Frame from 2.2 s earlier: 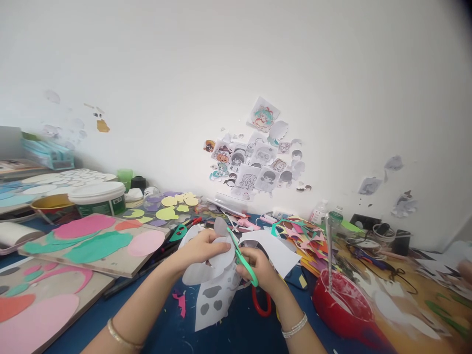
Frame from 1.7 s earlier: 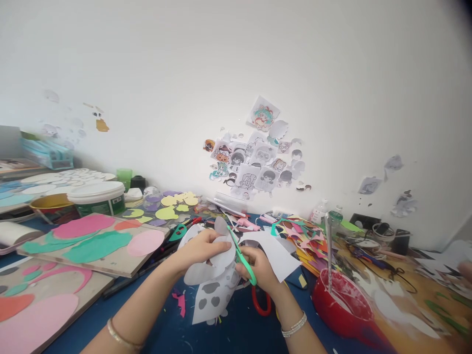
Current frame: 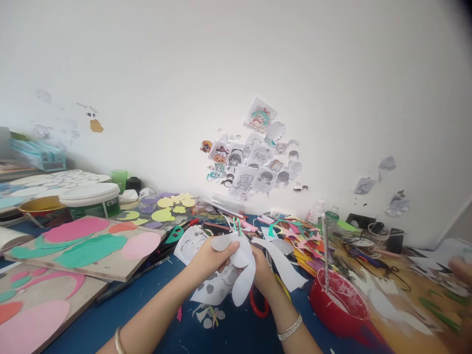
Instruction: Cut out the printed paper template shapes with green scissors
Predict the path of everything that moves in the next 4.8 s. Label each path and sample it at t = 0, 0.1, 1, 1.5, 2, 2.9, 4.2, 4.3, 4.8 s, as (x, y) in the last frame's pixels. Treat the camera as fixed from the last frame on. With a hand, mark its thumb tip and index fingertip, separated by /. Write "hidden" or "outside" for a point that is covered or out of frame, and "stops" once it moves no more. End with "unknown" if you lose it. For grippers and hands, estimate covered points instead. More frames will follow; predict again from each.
green-handled scissors: (238, 234) (246, 256) (242, 256) (241, 257) (240, 256) (239, 257) (240, 250) (241, 249) (251, 242)
white printed template sheet: (229, 270) (229, 271) (239, 266) (238, 267) (238, 267) hidden (226, 251) (226, 250) (230, 245)
rounded white paper cutout: (239, 261) (235, 261) (218, 264) (215, 264) (214, 264) hidden (205, 236) (202, 235) (193, 243)
left hand: (240, 241)/(227, 265) (239, 239)/(228, 261) (233, 239)/(229, 247) (232, 242)/(228, 251) (232, 243)/(228, 251) unknown
right hand: (234, 258)/(229, 252) (234, 257)/(228, 252) (236, 263)/(230, 263) (236, 266)/(234, 271) (235, 266)/(231, 268) (234, 269)/(229, 269) (237, 257)/(241, 240) (238, 256)/(242, 240) (248, 246)/(251, 233)

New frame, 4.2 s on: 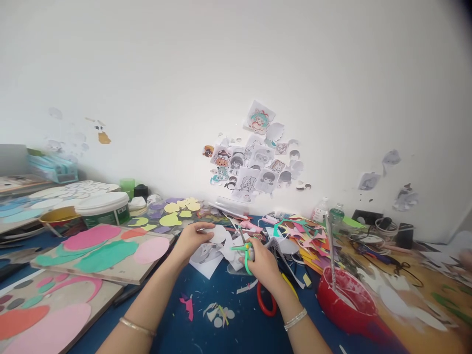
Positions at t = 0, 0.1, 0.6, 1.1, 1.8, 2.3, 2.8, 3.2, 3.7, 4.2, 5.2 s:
green-handled scissors: (246, 251) (246, 250) (256, 243) (254, 246) (275, 240) (267, 239) (265, 240) (264, 241) (263, 238) (269, 238) (268, 239)
white printed template sheet: (232, 253) (232, 252) (236, 246) (234, 246) (221, 227) (233, 228) (251, 258) (243, 259) (244, 253) (243, 256) (249, 235)
rounded white paper cutout: (212, 239) (209, 237) (202, 245) stops
left hand: (217, 232)/(215, 227) (213, 234)/(212, 226) (203, 235)/(203, 233) (231, 245)/(228, 234) (211, 221)/(209, 219) (219, 227)/(217, 221) (236, 248)/(232, 227) (238, 239)/(239, 239) (224, 222)/(226, 230) (215, 222)/(211, 227) (251, 251)/(252, 247)
right hand: (243, 258)/(246, 241) (244, 257)/(248, 241) (254, 246)/(256, 234) (253, 253)/(249, 234) (262, 242)/(263, 232) (260, 234)/(259, 229) (271, 232)/(272, 223) (263, 243)/(262, 227) (268, 246)/(259, 229) (275, 243)/(269, 226) (255, 245)/(261, 234)

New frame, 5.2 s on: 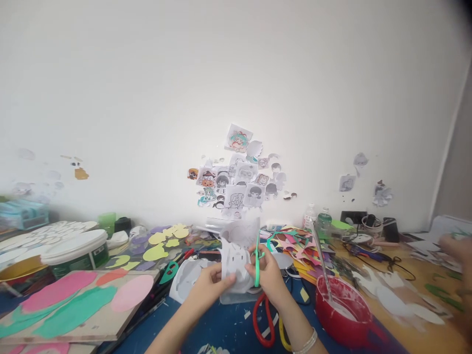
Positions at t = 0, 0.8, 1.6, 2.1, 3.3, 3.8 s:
green-handled scissors: (257, 259) (236, 280) (230, 279) (230, 279) (235, 275) (236, 275)
white printed template sheet: (237, 258) (195, 252) (194, 261) (197, 261) (203, 263) (206, 261)
left hand: (239, 275)/(242, 270) (212, 253)/(212, 272) (223, 258)/(220, 275) (224, 259)/(222, 271) (228, 261)/(224, 283) (227, 261)/(222, 287)
right hand: (244, 267)/(250, 254) (224, 287)/(226, 273) (219, 287)/(218, 288) (219, 285)/(216, 286) (223, 279)/(224, 285) (226, 279)/(225, 280)

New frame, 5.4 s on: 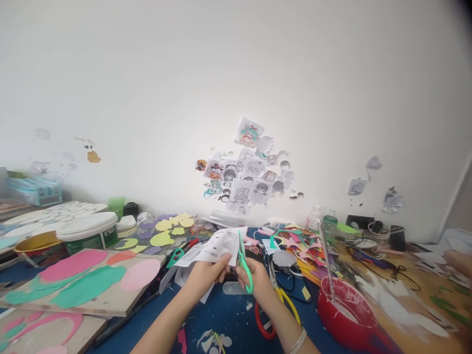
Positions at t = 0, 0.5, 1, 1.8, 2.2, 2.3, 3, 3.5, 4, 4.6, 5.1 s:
green-handled scissors: (244, 265) (244, 266) (243, 267) (243, 268) (243, 269) (243, 270) (242, 272) (242, 274) stops
white printed template sheet: (216, 249) (214, 249) (212, 249) (214, 249) (213, 250) (213, 251) (213, 253) (213, 256) (212, 258) stops
left hand: (232, 252)/(226, 274) (231, 251)/(224, 273) (229, 248)/(221, 266) (225, 249)/(219, 268) (224, 251)/(217, 270) (224, 252)/(217, 270) (222, 256)/(215, 272) (221, 260)/(217, 271) (220, 262)/(217, 268) (218, 269)/(211, 277) (221, 269)/(216, 275)
right hand: (235, 267)/(237, 272) (235, 269)/(237, 274) (234, 273)/(234, 277) (234, 275)/(234, 278) (235, 277)/(234, 279) (235, 278)/(235, 280) (236, 281)/(234, 285) (235, 285)/(234, 288) stops

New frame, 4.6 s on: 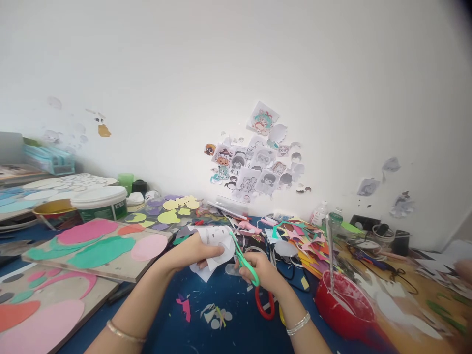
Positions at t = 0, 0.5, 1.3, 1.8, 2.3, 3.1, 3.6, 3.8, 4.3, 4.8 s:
green-handled scissors: (243, 260) (244, 260) (266, 244) (249, 250) (247, 259) (249, 255) (251, 254) (249, 255) (248, 257) (247, 259)
white printed template sheet: (218, 242) (219, 242) (250, 227) (234, 231) (236, 235) (236, 231) (241, 231) (245, 231) (248, 233) (251, 236)
left hand: (224, 250)/(217, 257) (227, 251)/(222, 256) (226, 233)/(225, 223) (239, 237)/(238, 243) (234, 238)/(228, 254) (239, 241)/(236, 251) (238, 236)/(232, 252) (235, 234)/(229, 247) (234, 233)/(227, 246) (233, 235)/(225, 248)
right hand: (238, 270)/(235, 272) (238, 269)/(236, 271) (260, 243)/(254, 245) (240, 254)/(240, 254) (244, 266)/(235, 262) (243, 258)/(235, 257) (246, 260)/(239, 256) (245, 262)/(239, 260) (243, 264)/(237, 264) (243, 268)/(238, 268)

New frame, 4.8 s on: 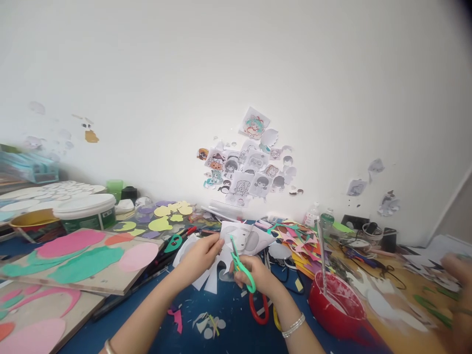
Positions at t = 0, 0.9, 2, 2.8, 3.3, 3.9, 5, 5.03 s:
left hand: (226, 240)/(217, 254) (233, 243)/(228, 256) (229, 242)/(226, 256) (228, 242)/(221, 256) stops

